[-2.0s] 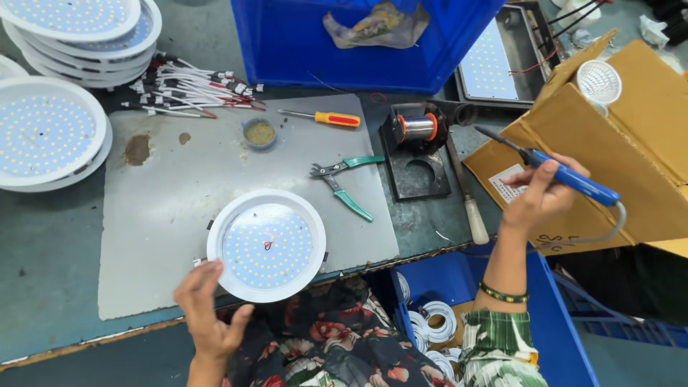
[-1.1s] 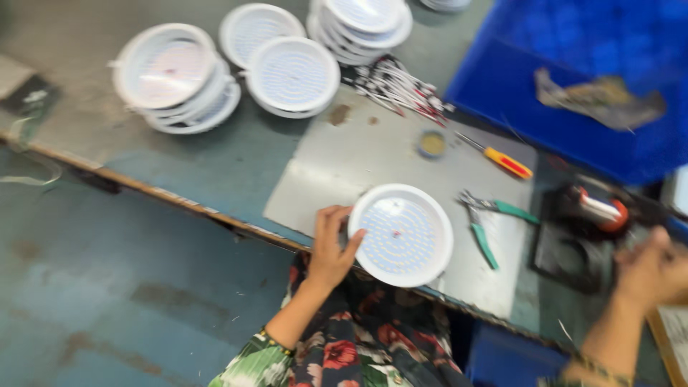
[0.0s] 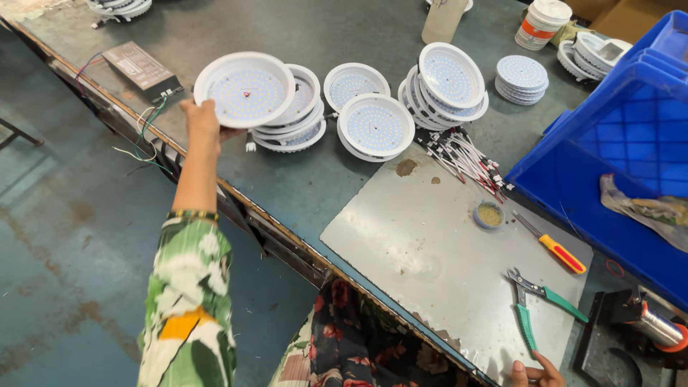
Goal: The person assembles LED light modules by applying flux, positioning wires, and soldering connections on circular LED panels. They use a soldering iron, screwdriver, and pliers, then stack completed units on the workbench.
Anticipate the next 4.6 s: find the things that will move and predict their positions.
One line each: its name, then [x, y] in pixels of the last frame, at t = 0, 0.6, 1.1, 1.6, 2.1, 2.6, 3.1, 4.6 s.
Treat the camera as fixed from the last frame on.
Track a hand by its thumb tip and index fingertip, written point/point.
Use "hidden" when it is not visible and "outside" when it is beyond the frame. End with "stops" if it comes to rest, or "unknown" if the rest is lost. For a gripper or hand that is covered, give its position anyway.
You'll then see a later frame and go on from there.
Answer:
round white LED panel: [245, 89] [272, 89] [267, 84] [268, 81] [262, 37] [278, 37] stops
stack of wired LED panels: [288, 116] [288, 116] [288, 116] [290, 114] [278, 72] [294, 76] stops
round white LED panel: [376, 125] [376, 125] [376, 125] [376, 125] [376, 125] [376, 127] [370, 152] [424, 241]
left hand: [214, 81]/[204, 77] [260, 71]/[220, 74] [251, 119]/[232, 143] [256, 102]/[277, 89] [253, 59]/[269, 63] [354, 117]/[336, 113] [334, 143]/[328, 138] [402, 263]/[398, 248]
right hand: [510, 336]/[527, 335] [503, 339]/[520, 341] [498, 342]/[513, 344] [508, 367]/[533, 366] [508, 370]/[534, 363] [499, 385]/[520, 379] [490, 379]/[505, 372] [542, 257]/[553, 250]

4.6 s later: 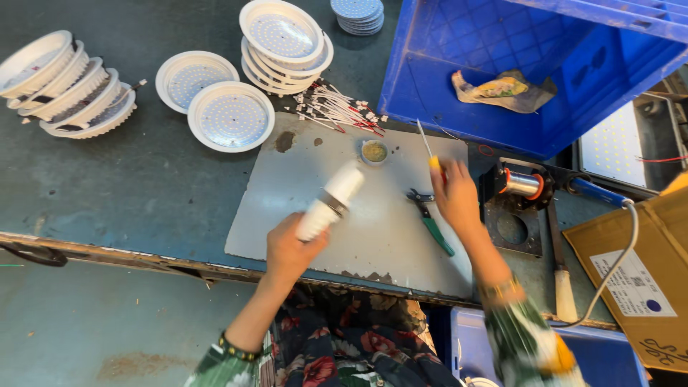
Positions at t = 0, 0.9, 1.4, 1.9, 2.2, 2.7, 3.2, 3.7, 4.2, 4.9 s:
round white LED panel: [331, 202] [320, 225] [329, 228] [323, 226] [293, 207] [286, 215] [301, 208] [329, 232] stops
yellow and red screwdriver: [434, 162] [377, 259] [383, 270] [375, 262] [404, 265] [398, 221] stops
left hand: [324, 230]/[314, 218] [320, 243]/[314, 225] [330, 262]/[325, 252] [326, 258]/[321, 241] [297, 232]/[285, 213] [269, 227]/[264, 210] [294, 237]/[287, 225] [303, 269]/[321, 259] [291, 265]/[311, 248] [290, 271]/[296, 248]
right hand: [429, 167]/[435, 158] [381, 270]/[381, 252] [390, 267]/[384, 271] [379, 273]/[383, 258] [416, 266]/[403, 261] [404, 234]/[405, 219] [421, 247]/[425, 234] [438, 250]/[440, 242] [423, 321]/[429, 328] [413, 319]/[418, 315]

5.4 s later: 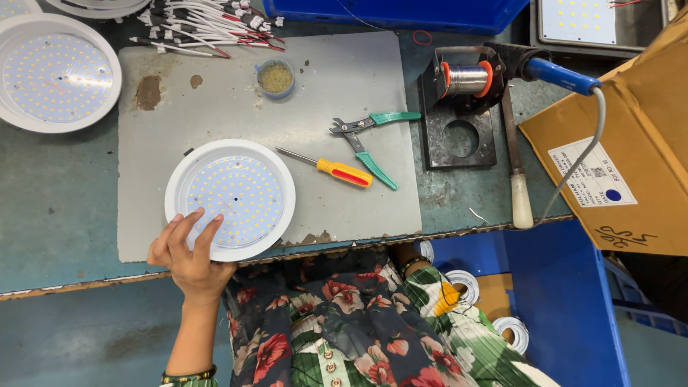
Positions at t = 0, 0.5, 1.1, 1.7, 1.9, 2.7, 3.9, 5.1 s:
round white LED panel: [230, 200] [230, 200] [230, 200] [230, 200] [230, 200] [230, 200] [242, 216] [259, 227]
wire lead with white connector: hidden hidden hidden hidden hidden [214, 14] [302, 214] [308, 230]
left hand: [232, 234]/[222, 220] [230, 237]/[226, 215] [236, 231]/[235, 209] [247, 230]/[243, 208] [250, 225]/[246, 205] [255, 222]/[256, 205] [260, 244]/[253, 229] [281, 256]/[272, 236]
right hand: [382, 243]/[387, 237] [380, 234]/[384, 229] [373, 200]/[377, 193] [355, 159]/[362, 154] [285, 99]/[293, 94] [200, 13]/[210, 8] [308, 219]/[307, 220] [305, 230]/[308, 225]

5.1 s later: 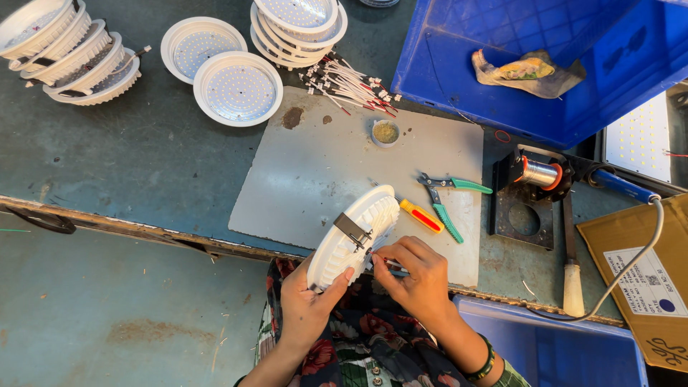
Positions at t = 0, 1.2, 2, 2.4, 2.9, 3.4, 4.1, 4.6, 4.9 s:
round white LED panel: [354, 236] [374, 250] [384, 268] [383, 267] [385, 275] stops
wire lead with white connector: [378, 258] [401, 272] hidden hidden [384, 266] stops
left hand: [348, 273]/[344, 254] [365, 290]/[360, 269] [373, 315]/[382, 298] [371, 313]/[380, 297] [375, 322]/[382, 304] [375, 317]/[381, 305] [370, 319]/[378, 304] [375, 324]/[381, 309] [371, 320]/[378, 306]
right hand: [375, 258]/[380, 253] [384, 274]/[388, 258] [399, 298]/[405, 263] [392, 296]/[390, 266] [394, 309]/[387, 280] [397, 304]/[406, 265] [399, 302]/[399, 273] [403, 283]/[384, 266] [408, 279]/[386, 264]

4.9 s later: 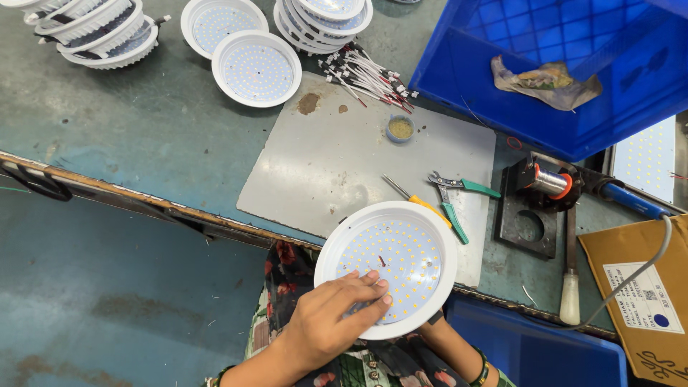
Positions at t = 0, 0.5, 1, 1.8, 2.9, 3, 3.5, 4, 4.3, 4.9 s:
round white LED panel: [386, 270] [387, 268] [361, 229] [358, 219] stops
small round flux cup: [400, 129] [400, 129] [400, 129] [400, 129] [400, 129] [402, 128] [394, 154] [371, 193] [369, 196] [364, 198]
wire lead with white connector: [382, 261] [381, 258] [360, 223] [359, 215] [357, 215] [356, 215] [360, 215] [366, 207] stops
left hand: [376, 310]/[385, 297] [377, 308]/[385, 295] [352, 265]/[361, 253] [354, 222]/[354, 196] [357, 220]/[350, 216] [356, 221]/[349, 218] [357, 238]/[358, 216] [359, 232]/[363, 209] stops
right hand: [406, 275]/[386, 259] [398, 287]/[387, 263] [379, 277]/[372, 270] [375, 229]/[375, 211] [387, 147]/[419, 109] [383, 137]/[417, 95] [390, 172]/[399, 129] [388, 212]/[366, 184] [388, 214]/[364, 186] [387, 214]/[358, 192]

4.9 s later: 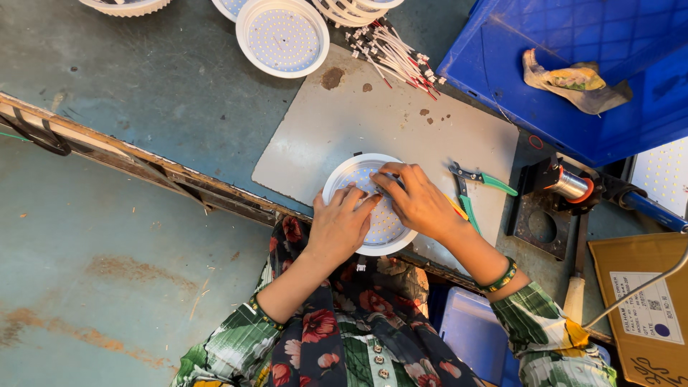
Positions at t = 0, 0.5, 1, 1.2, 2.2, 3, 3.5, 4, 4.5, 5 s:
small round flux cup: [384, 184] [384, 184] [384, 185] [384, 185] [387, 185] [388, 185] [390, 187] [415, 160] [422, 135] [422, 135]
left hand: [367, 217]/[376, 196] [367, 218]/[376, 196] [368, 218]/[377, 196] [368, 217]/[377, 197] [369, 217]/[377, 198] [370, 218]/[377, 197] [370, 217]/[378, 197] [370, 218]/[379, 198] [367, 217]/[369, 187] [376, 204]/[384, 176]
right hand: [399, 202]/[373, 177] [397, 201]/[373, 180] [397, 202]/[372, 181] [397, 202]/[373, 182] [398, 201]/[376, 180] [398, 203]/[377, 181] [399, 204]/[379, 182] [406, 176]/[418, 138] [417, 173]/[438, 145] [451, 229]/[441, 213]

